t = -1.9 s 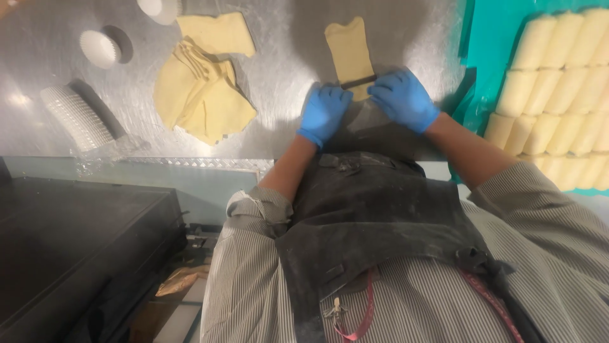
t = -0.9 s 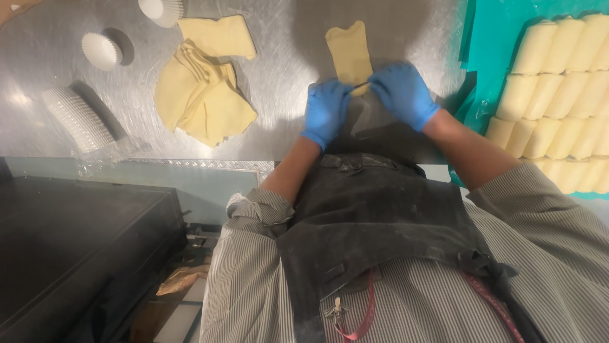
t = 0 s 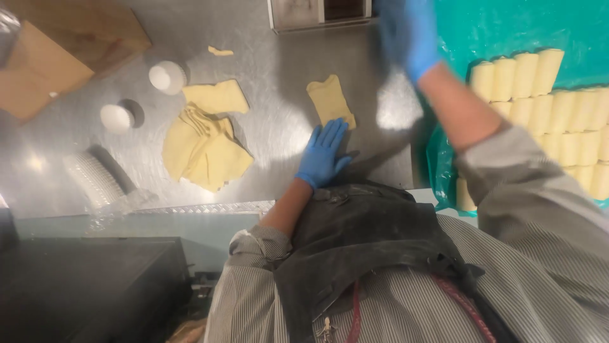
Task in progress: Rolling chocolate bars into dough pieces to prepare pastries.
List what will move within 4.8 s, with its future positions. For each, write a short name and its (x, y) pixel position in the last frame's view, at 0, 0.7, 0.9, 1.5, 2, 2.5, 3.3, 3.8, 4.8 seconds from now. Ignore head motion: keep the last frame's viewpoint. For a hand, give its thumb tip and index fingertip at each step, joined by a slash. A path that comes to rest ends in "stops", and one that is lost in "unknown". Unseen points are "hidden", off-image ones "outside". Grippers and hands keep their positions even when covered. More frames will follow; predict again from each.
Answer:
notched yellow dough piece: (330, 102) (330, 101) (330, 101) (325, 95) (325, 94) (321, 91) (328, 104) (334, 98) (336, 81)
dark chocolate stick: hidden (352, 87) (339, 118) (334, 115) hidden hidden hidden hidden hidden
left hand: (351, 159)/(346, 124) (325, 145)/(322, 124) (321, 142)/(315, 122) (334, 130)/(332, 113) (327, 120)/(326, 118) (322, 115)/(326, 98) (322, 80)/(323, 81) (335, 120)/(334, 95) (287, 153)/(288, 139)
right hand: (379, 19)/(385, 13) (368, 88)/(352, 86) (348, 118)/(338, 114) (338, 127)/(337, 114) (341, 114)/(341, 108) (340, 114)/(328, 99) (333, 90)/(329, 81) (338, 79)/(336, 75) (326, 93)/(331, 70)

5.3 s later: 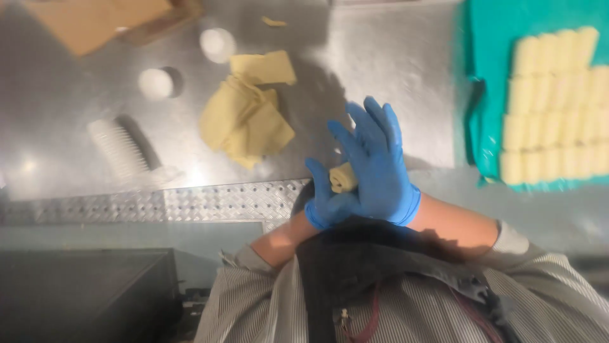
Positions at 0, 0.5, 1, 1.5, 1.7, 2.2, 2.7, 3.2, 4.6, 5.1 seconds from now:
notched yellow dough piece: (344, 177) (402, 165) (570, 62) stops
long yellow dough strip: (264, 68) (264, 68) (264, 68) (264, 68) (264, 68) (243, 81) (271, 52) (328, 76) (412, 99) (422, 98)
left hand: (297, 146)/(341, 112) (394, 119)/(421, 94) (404, 118)/(389, 83) (402, 122)/(391, 87) (396, 114)/(396, 85) (265, 73)/(261, 87) (270, 57)/(258, 52) (327, 98)/(315, 88) (406, 146)/(407, 141) (394, 148)/(404, 135)
right hand: (325, 223)/(325, 138) (391, 179)/(416, 136) (580, 50)/(585, 39) (458, 87)/(486, 55) (404, 106)/(406, 90) (407, 111)/(415, 91) (409, 114)/(417, 95) (408, 112)/(416, 93) (402, 119)/(401, 104) (404, 115)/(405, 98)

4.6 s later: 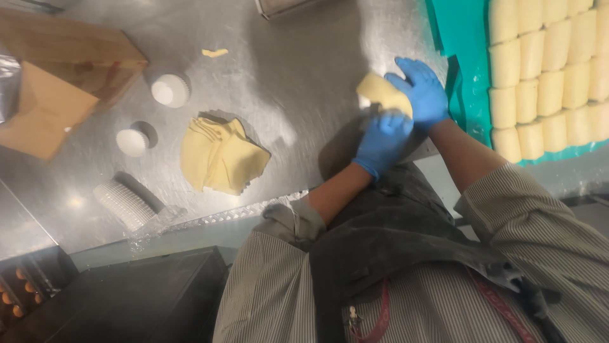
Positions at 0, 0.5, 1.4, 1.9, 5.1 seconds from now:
long yellow dough strip: (384, 94) (391, 90) (345, 98) (330, 76) (331, 85)
left hand: (403, 126)/(403, 121) (390, 130)/(399, 114) (331, 92)/(336, 71) (350, 124)/(345, 114) (343, 133)/(333, 122)
right hand: (393, 95)/(388, 79) (394, 91)/(391, 72) (347, 86)/(342, 74) (358, 124)/(353, 112) unknown

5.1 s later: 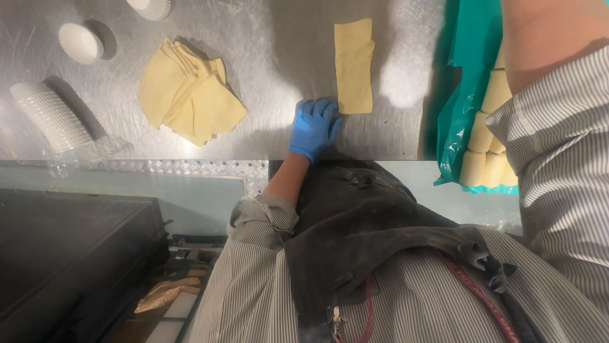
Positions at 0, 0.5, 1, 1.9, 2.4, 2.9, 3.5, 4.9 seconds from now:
long yellow dough strip: (354, 67) (354, 67) (354, 67) (361, 62) (369, 72) (368, 73) (368, 73) (374, 65)
left hand: (342, 120)/(334, 106) (338, 111)/(337, 98) (341, 107)/(342, 95) (356, 126)/(359, 100) (363, 137)/(369, 106) (336, 124)/(325, 98) (348, 110)/(351, 91) (353, 109)/(357, 94)

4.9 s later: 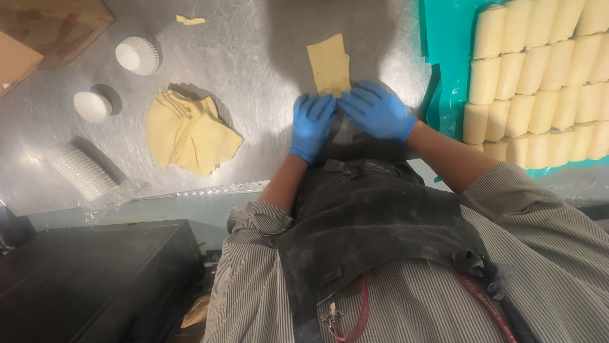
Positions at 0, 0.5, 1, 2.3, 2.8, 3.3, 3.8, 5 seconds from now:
long yellow dough strip: (329, 67) (332, 63) (329, 58) (353, 158) (479, 149) outside outside hidden
left hand: (338, 108)/(338, 94) (335, 98)/(332, 82) (333, 99)/(334, 79) (301, 113)/(334, 148) (336, 77)/(403, 64) (369, 61)/(342, 23) (363, 63)/(340, 24) (192, 89)/(174, 65)
right hand: (347, 114)/(346, 103) (347, 93)/(345, 80) (347, 83)/(343, 67) (310, 161)/(325, 127) (389, 163)/(407, 101) outside outside (392, 109)/(387, 98)

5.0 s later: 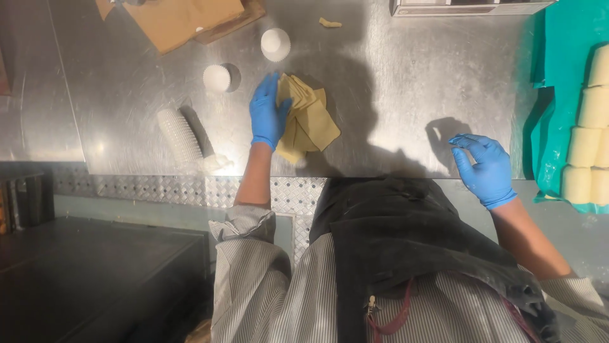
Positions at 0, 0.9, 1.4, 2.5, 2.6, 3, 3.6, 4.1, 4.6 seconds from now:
rectangular yellow dough piece: hidden (287, 113) (290, 112) (426, 105) (423, 99) (414, 97) (423, 99) stops
left hand: (287, 101)/(281, 80) (279, 98)/(289, 83) (288, 110)/(289, 104) (408, 89)/(415, 79) (406, 84)/(412, 64) (401, 145)/(412, 123) (395, 134)/(390, 110) (383, 133)/(380, 114) (389, 124)/(390, 114)
right hand: (456, 151)/(453, 141) (458, 148)/(457, 141) (452, 148)/(451, 140) (436, 88)/(429, 81) (435, 82)/(431, 66) (422, 140)/(418, 125) (456, 55)/(452, 51) (463, 9)/(464, 15) (423, 123)/(417, 121)

